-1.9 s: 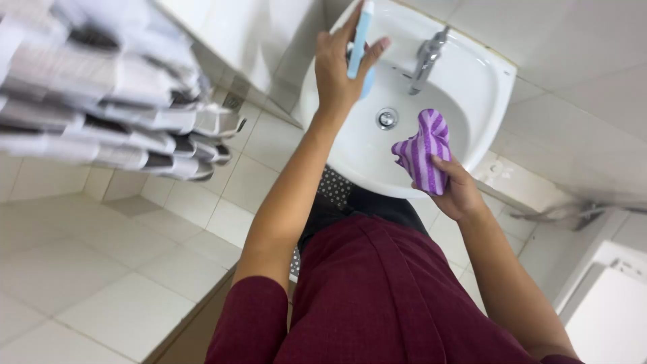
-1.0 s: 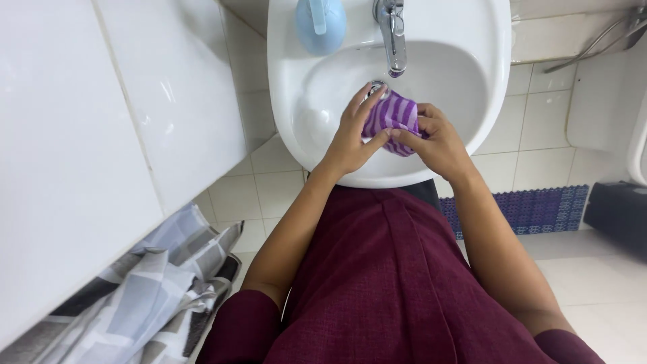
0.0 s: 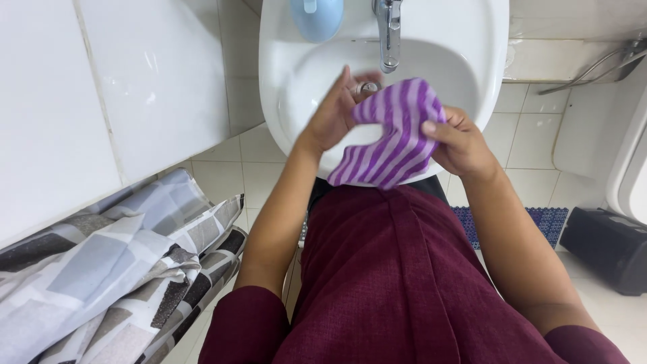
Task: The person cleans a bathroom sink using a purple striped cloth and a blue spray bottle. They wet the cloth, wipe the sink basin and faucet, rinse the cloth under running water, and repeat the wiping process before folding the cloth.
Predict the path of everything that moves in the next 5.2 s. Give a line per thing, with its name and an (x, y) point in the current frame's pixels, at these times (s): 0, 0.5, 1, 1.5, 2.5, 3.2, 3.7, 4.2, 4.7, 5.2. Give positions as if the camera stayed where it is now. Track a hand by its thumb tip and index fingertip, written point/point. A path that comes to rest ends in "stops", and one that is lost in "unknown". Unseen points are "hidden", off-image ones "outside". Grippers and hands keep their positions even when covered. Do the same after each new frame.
purple striped cloth: (396, 131) (440, 127) (414, 132) (398, 106) (382, 101) (383, 86) (399, 92) (427, 92) (407, 135) (460, 126)
left hand: (345, 68)/(383, 78) (403, 131)/(405, 140) (356, 86)/(361, 95) (306, 87)/(315, 91) (295, 100)/(304, 100) (319, 97)/(309, 72) (352, 101)/(348, 109) (409, 120)/(408, 106) (415, 141)/(423, 121) (412, 95)/(420, 71)
right hand: (420, 131)/(410, 135) (453, 120)/(452, 83) (452, 129)/(436, 121) (474, 91)/(473, 73) (439, 125)/(464, 74) (455, 95)/(458, 85) (455, 99)/(460, 99) (425, 138)/(416, 120) (420, 127)/(427, 125) (479, 136)/(475, 118)

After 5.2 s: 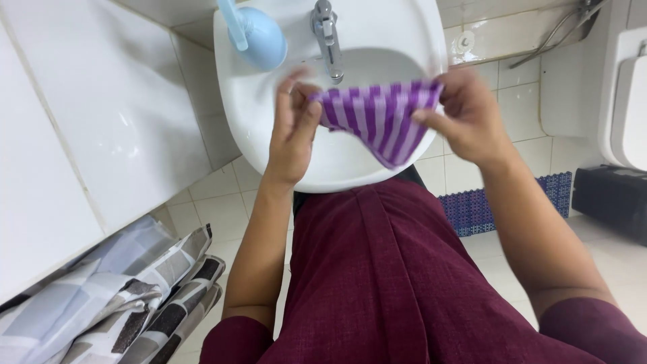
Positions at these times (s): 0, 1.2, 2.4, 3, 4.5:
purple striped cloth: (379, 119) (354, 130) (345, 145) (352, 125) (347, 122)
left hand: (325, 101)/(327, 80) (317, 127)/(319, 117) (324, 123)/(320, 124) (348, 126)/(342, 146) (339, 121)/(340, 120)
right hand: (403, 124)/(397, 109) (376, 114)/(369, 107) (339, 155)/(343, 157) (352, 132)/(353, 119) (341, 104)/(330, 152)

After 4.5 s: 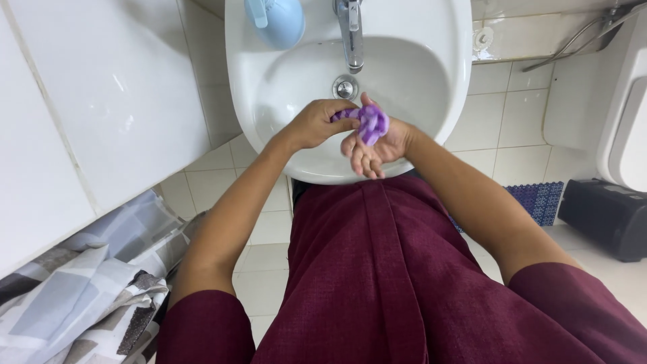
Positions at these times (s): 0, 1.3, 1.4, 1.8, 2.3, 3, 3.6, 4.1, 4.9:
purple striped cloth: (368, 121) (366, 114) (371, 118) (365, 144) (362, 123) (367, 118) (363, 126) (360, 134) (362, 124)
left hand: (360, 120)/(359, 118) (364, 120)/(344, 125) (364, 125)/(343, 125) (360, 116)/(358, 115) (355, 128)/(346, 125) (357, 111)/(349, 137) (355, 122)/(356, 106) (340, 115)/(350, 111) (338, 109)/(350, 111)
right hand: (365, 103)/(347, 151) (368, 123)/(371, 110) (377, 109)/(364, 113) (366, 150)/(365, 160) (352, 137)/(381, 136) (352, 134)/(375, 121) (386, 126)/(378, 121) (366, 129)/(360, 115) (365, 123)/(362, 111)

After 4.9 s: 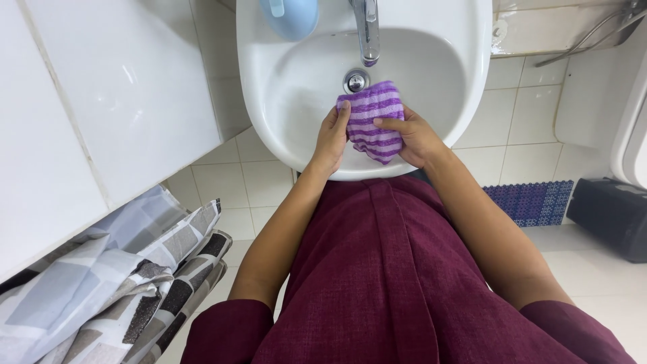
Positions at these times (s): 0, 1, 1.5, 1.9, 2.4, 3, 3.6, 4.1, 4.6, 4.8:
purple striped cloth: (373, 120) (378, 120) (405, 62) (362, 111) (331, 73) (369, 65) (380, 77) (375, 121) (310, 119) (404, 88)
left hand: (349, 104)/(361, 107) (382, 129)/(373, 123) (325, 86)/(298, 65) (281, 58)/(230, 26) (264, 61)/(239, 33) (263, 55)/(239, 28) stops
right hand: (377, 119)/(373, 107) (377, 136)/(390, 116) (396, 93)/(402, 71) (338, 138)/(351, 102) (312, 107)/(323, 72) (346, 90)/(364, 60) (363, 99)/(375, 68) (360, 148)/(364, 129) (312, 149)/(306, 123) (382, 129)/(380, 102)

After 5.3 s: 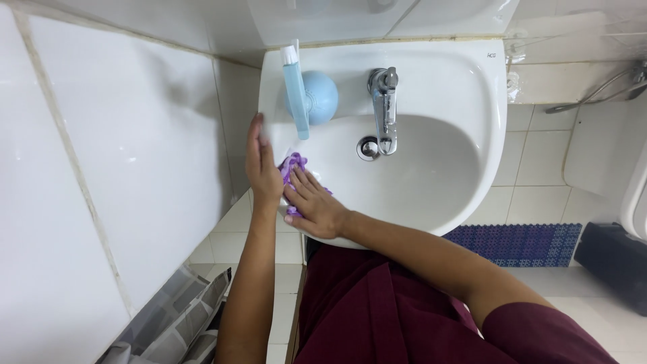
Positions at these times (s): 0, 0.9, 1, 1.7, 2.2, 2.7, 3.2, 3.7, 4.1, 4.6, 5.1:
purple striped cloth: (297, 180) (378, 140) (370, 137) (439, 194) (485, 113) (415, 89) (473, 67) (465, 89) stops
light blue spray bottle: (309, 96) (321, 92) (309, 94) (262, 187) (299, 199) (270, 105) (295, 86) stops
chrome faucet lever: (389, 81) (389, 81) (389, 81) (389, 81) (389, 81) (393, 76) (409, 77) stops
left hand: (265, 138)/(259, 115) (352, 103)/(312, 67) (338, 108)/(300, 74) (288, 190)/(252, 167) (321, 215)/(298, 181) (296, 122)/(265, 93) (318, 100)/(280, 63) (302, 150)/(261, 137) (359, 160)/(362, 153) (356, 142)/(351, 139) (409, 173)/(422, 147)
right hand: (284, 210)/(281, 174) (355, 163)/(363, 134) (352, 169)/(357, 142) (420, 211)/(412, 207) (492, 127)/(485, 118) (396, 108)/(410, 98) (454, 84)/(462, 69) (380, 171)/(367, 154) (384, 163)/(371, 153) (368, 141)/(378, 138) (421, 204)/(424, 176)

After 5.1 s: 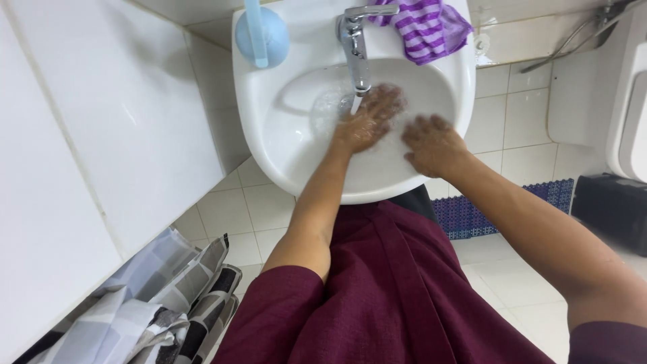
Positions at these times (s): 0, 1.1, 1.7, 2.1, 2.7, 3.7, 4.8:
purple striped cloth: (429, 28) (367, 101) (319, 116) (307, 117) (313, 121) (322, 143) (284, 152)
left hand: (389, 126)/(397, 98) (374, 97)/(389, 101) (330, 131)/(322, 131) (316, 115)/(321, 129) (317, 118)/(322, 128) (324, 152)/(312, 134) (286, 158)/(282, 142)
right hand: (403, 151)/(403, 125) (388, 131)/(389, 102) (403, 80)/(405, 55) (368, 124)/(362, 128) (382, 30)/(376, 22) (418, 103)/(411, 87) (352, 83)/(345, 93)

